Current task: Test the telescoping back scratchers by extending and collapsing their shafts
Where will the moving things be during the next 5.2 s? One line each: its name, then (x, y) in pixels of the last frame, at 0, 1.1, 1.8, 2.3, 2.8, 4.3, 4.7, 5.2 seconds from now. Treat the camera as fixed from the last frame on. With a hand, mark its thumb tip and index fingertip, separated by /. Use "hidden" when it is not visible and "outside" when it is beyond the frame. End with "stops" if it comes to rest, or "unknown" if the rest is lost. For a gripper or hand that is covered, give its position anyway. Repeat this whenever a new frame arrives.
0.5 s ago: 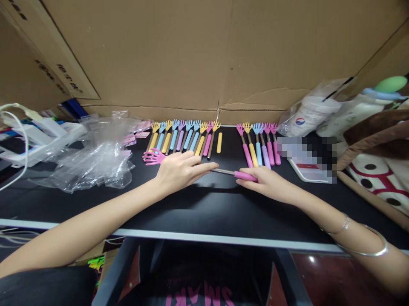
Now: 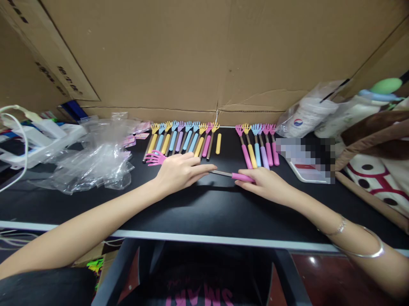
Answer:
left hand: (208, 171)/(214, 165) (207, 175)/(211, 170) (208, 174)/(212, 170) (208, 176)/(212, 172) (209, 176)/(213, 174) (208, 174)/(214, 167) (208, 175)/(212, 170) (209, 177)/(212, 172)
right hand: (237, 183)/(250, 186) (238, 180)/(247, 184) (239, 177)/(248, 180) (240, 178)/(249, 181) (242, 176)/(250, 178) (237, 181)/(248, 184) stops

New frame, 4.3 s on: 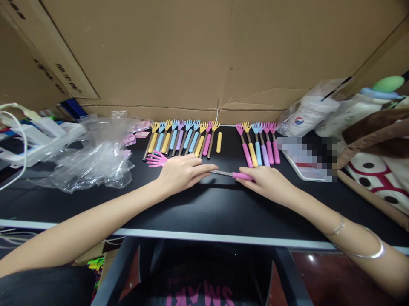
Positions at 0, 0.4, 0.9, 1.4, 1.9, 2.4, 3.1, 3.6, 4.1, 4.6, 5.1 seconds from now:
pink telescoping back scratcher: (215, 172) (215, 173) (215, 173) (216, 171) (215, 172) (215, 172) (215, 171) (215, 171) (216, 172) (215, 169) (214, 163)
left hand: (209, 172)/(215, 166) (209, 173)/(213, 168) (210, 175)/(213, 171) (209, 173)/(212, 170) (209, 174)/(212, 170) (208, 174)/(211, 170) (207, 172)/(211, 168) (207, 173)/(211, 169) (208, 174)/(213, 170) (206, 172)/(210, 168) (198, 166)/(199, 160)
right hand: (237, 179)/(248, 183) (239, 178)/(249, 181) (239, 178)/(250, 180) (240, 176)/(249, 179) (241, 177)/(250, 180) (238, 178)/(250, 181) (241, 175)/(250, 177) (240, 176)/(250, 179) (239, 177)/(250, 180) (240, 175)/(250, 177) (244, 170)/(254, 173)

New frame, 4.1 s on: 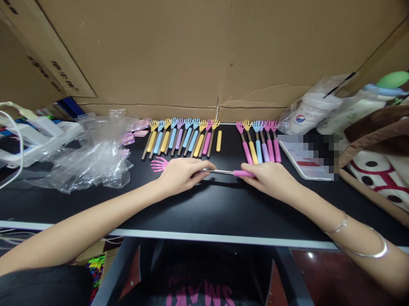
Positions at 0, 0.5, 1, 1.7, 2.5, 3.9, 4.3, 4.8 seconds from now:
pink telescoping back scratcher: (215, 171) (215, 168) (214, 162) (215, 162) (215, 166) stops
left hand: (208, 173)/(213, 169) (205, 171)/(210, 167) (198, 165)/(198, 159) (197, 165)/(189, 162) (198, 169)/(188, 172) (199, 165)/(191, 164) (202, 172)/(201, 169) (203, 170)/(203, 170)
right hand: (240, 176)/(251, 179) (241, 174)/(251, 176) (244, 169)/(255, 172) (245, 169)/(256, 172) (250, 167)/(256, 168) (245, 172)/(256, 177) (250, 168)/(256, 169) (248, 169)/(256, 170)

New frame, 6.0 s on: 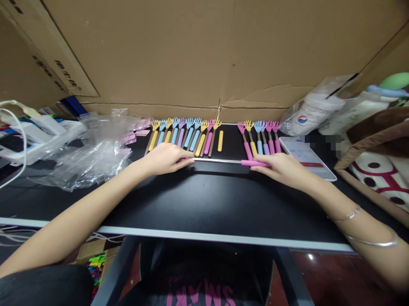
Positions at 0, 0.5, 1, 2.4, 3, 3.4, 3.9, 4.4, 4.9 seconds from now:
pink telescoping back scratcher: (215, 161) (214, 161) (216, 161) (215, 158) (215, 160) (217, 164) (217, 170) (218, 170) (215, 165)
left hand: (193, 160)/(186, 165) (193, 159)/(186, 160) (196, 163)/(189, 166) (196, 157)/(186, 158) (198, 159)/(186, 159) (201, 167)/(193, 171) (203, 174)/(198, 184) (204, 175)/(198, 185) (200, 170)/(192, 179)
right hand: (252, 168)/(251, 167) (251, 170)/(243, 166) (252, 166)/(252, 163) (251, 167)/(252, 166) (250, 170)/(249, 169) (250, 169)/(258, 167) (251, 171)/(259, 165) (253, 170)/(257, 164) (254, 169)/(250, 161)

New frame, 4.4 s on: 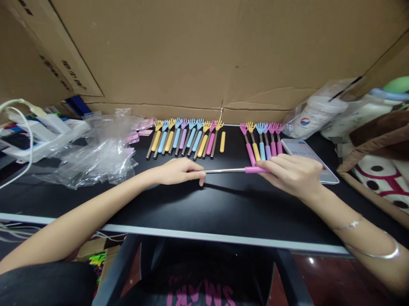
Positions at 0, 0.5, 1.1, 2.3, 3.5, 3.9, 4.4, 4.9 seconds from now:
pink telescoping back scratcher: (220, 171) (217, 166) (213, 163) (215, 159) (220, 167) (219, 166) (218, 164) (216, 166)
left hand: (207, 175)/(200, 186) (202, 170)/(194, 179) (195, 164)/(187, 171) (197, 159)/(186, 162) (203, 170)/(195, 178) (203, 169)/(195, 175) (202, 164)/(195, 165) (205, 166)/(195, 165)
right hand: (255, 171)/(259, 165) (256, 170)/(252, 162) (252, 170)/(252, 166) (254, 166)/(250, 162) (259, 167)/(266, 165) (257, 166)/(262, 164) (254, 170)/(254, 168) (248, 174)/(251, 179)

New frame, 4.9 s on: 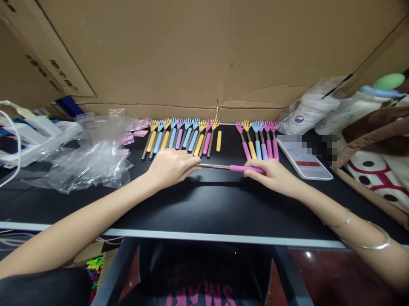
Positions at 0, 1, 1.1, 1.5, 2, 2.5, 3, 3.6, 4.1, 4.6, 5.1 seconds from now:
left hand: (201, 166)/(192, 165) (202, 172)/(199, 173) (202, 171)/(202, 167) (201, 166)/(202, 161) (202, 169)/(203, 163) (203, 170)/(204, 167) (204, 171)/(205, 168) (204, 168)/(205, 163) (206, 168)/(205, 163) (206, 170)/(207, 166) (205, 167)/(201, 164)
right hand: (244, 172)/(247, 177) (245, 173)/(248, 169) (244, 173)/(248, 169) (243, 173)/(244, 170) (242, 177)/(244, 184) (243, 175)/(247, 171) (244, 175)/(248, 170) (242, 176)/(240, 176) (240, 178)/(241, 183) (241, 176)/(243, 171) (240, 175)/(241, 171)

